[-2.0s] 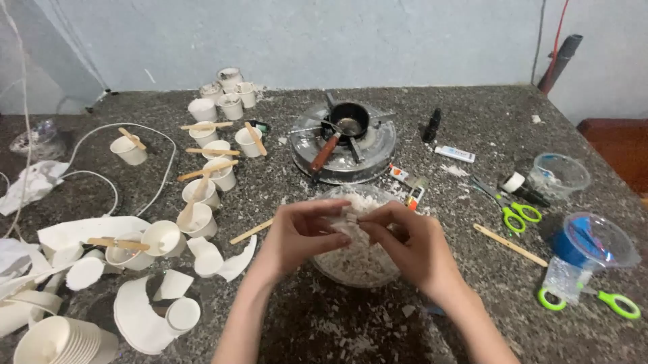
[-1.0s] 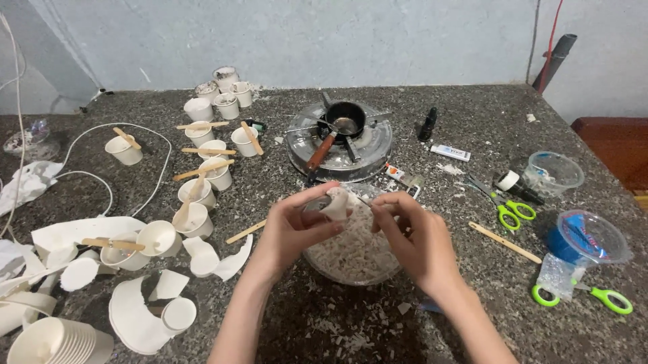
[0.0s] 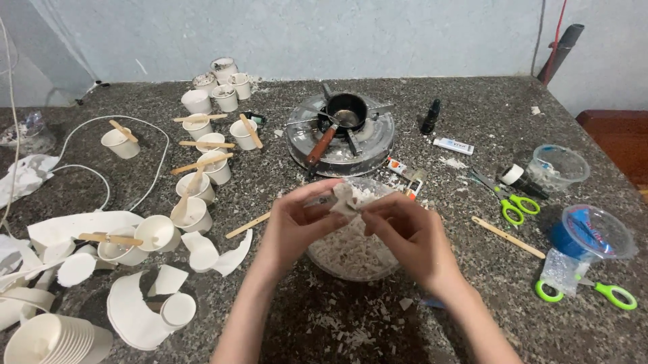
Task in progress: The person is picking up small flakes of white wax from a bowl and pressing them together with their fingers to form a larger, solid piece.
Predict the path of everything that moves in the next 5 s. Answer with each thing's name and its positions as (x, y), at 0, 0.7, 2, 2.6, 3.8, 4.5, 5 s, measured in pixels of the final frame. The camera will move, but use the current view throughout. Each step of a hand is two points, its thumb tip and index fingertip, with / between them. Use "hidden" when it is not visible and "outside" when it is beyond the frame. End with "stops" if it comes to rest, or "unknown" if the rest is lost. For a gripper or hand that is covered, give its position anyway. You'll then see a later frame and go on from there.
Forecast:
small white wax figure: (343, 200) (342, 205) (343, 204) (343, 208) (345, 210) stops
small dark carving blade: (358, 210) (355, 218) (353, 221) (354, 225) (353, 226) (353, 227) (357, 212)
left hand: (354, 227)/(345, 183) (342, 226)/(344, 191) (350, 229)/(346, 188) (348, 233)/(343, 190) (343, 233)/(346, 195) (353, 234)/(346, 195) (354, 239)/(348, 201)
right hand: (368, 219)/(362, 216) (365, 226)/(361, 228) (361, 227)/(356, 224) (358, 227)/(354, 221) (364, 234)/(360, 238) (361, 231)/(357, 232) (364, 218)/(360, 223)

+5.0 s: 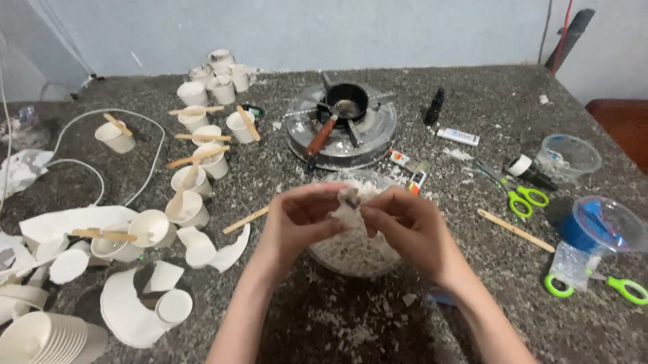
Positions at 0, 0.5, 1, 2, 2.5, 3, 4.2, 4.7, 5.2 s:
small dark carving blade: (357, 206) (355, 217) (353, 216) (351, 216) (355, 216) (354, 217) (359, 219) (360, 221) (365, 215)
left hand: (355, 234)/(348, 194) (356, 228)/(346, 187) (356, 223)/(344, 180) (351, 227)/(342, 185) (347, 223)/(338, 182) (349, 226)/(342, 185) (360, 240)/(354, 193) stops
right hand: (366, 213)/(360, 217) (362, 223)/(360, 226) (362, 223)/(360, 225) (359, 219)/(358, 223) (365, 221)/(362, 227) stops

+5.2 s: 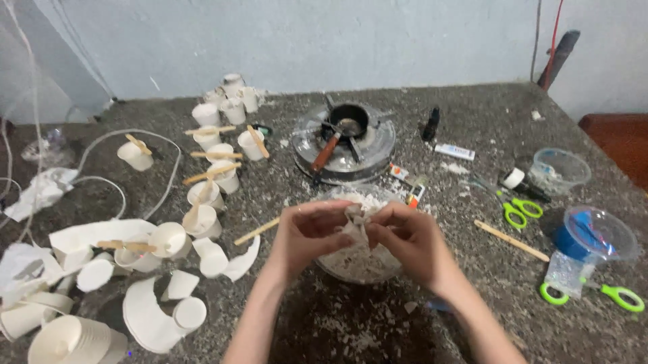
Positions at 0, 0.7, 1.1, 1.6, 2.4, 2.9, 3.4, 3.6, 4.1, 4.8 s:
small white wax figure: (354, 224) (352, 220) (345, 210) (346, 213) (356, 223) (351, 223) (353, 218) stops
small dark carving blade: (366, 224) (363, 223) (359, 215) (364, 203) (362, 213) stops
left hand: (360, 247)/(355, 206) (348, 235)/(350, 202) (343, 218)/(350, 199) (353, 217)/(353, 199) (351, 232)/(356, 217) (346, 224)/(355, 208) (354, 230)/(356, 200) (353, 234)/(357, 206) (356, 229)/(354, 195) (354, 228)/(354, 196)
right hand: (367, 226)/(363, 235) (369, 229)/(367, 235) (373, 222)/(362, 229) (374, 208)/(365, 205) (375, 222)/(364, 225) (377, 225)/(369, 217) (377, 223)/(373, 217) (375, 225)/(374, 222) (371, 220)/(367, 231) (371, 223)/(371, 226)

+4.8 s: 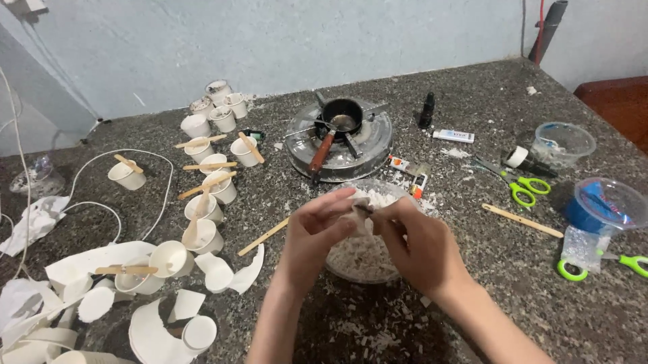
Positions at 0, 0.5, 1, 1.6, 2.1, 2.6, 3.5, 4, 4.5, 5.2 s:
small white wax figure: (360, 215) (362, 215) (363, 214) (353, 211) (355, 208) (351, 203) (356, 213) stops
small dark carving blade: (368, 209) (368, 210) (370, 207) (360, 210) (358, 218) (365, 209) (370, 212) (369, 218) stops
right hand: (378, 218)/(378, 220) (379, 222)/(379, 220) (380, 216)/(382, 223) (368, 223)/(370, 230) (365, 231)/(365, 232) (377, 222)/(373, 214) (376, 219)/(376, 216) (372, 228)/(371, 225) (369, 233)/(368, 234) (372, 234)/(374, 236)

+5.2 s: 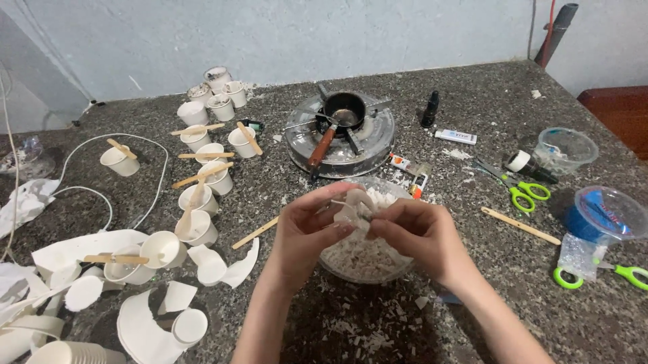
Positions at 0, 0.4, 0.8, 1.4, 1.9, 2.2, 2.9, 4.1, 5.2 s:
small white wax figure: (353, 209) (351, 209) (346, 199) (343, 197) (348, 204) (356, 213) (361, 222) stops
left hand: (359, 232)/(352, 187) (358, 230)/(352, 187) (355, 222)/(347, 182) (355, 219)/(340, 181) (367, 225)/(348, 184) (372, 240)/(356, 189) (373, 250)/(364, 203) (373, 255)/(362, 204) (369, 257)/(360, 209)
right hand: (370, 232)/(372, 234) (360, 231)/(361, 232) (377, 221)/(372, 225) (368, 222)/(365, 223) (374, 218)/(370, 210) (373, 237)/(370, 233) (380, 226)/(378, 223) (376, 225)/(373, 218) (373, 226)/(369, 218)

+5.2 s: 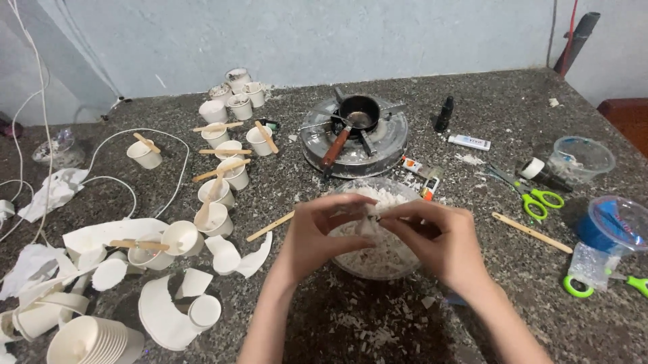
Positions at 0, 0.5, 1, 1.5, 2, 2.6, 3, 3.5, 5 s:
small dark carving blade: (378, 217) (371, 233) (375, 221) (369, 236) (375, 228) (375, 228) (375, 227) (375, 226) (373, 234)
left hand: (379, 254)/(372, 207) (377, 247)/(371, 202) (378, 252)/(371, 207) (372, 244)/(366, 201) (378, 251)/(372, 206) (380, 250)/(372, 206) (378, 249)/(371, 205) (373, 240)/(367, 198) (376, 243)/(370, 198)
right hand: (385, 225)/(381, 217) (379, 232)/(376, 229) (379, 223)/(380, 218) (379, 240)/(378, 236) (383, 230)/(379, 224) (383, 229)/(380, 225) (392, 227)/(383, 223) (384, 232)/(381, 230) (381, 239)/(377, 237)

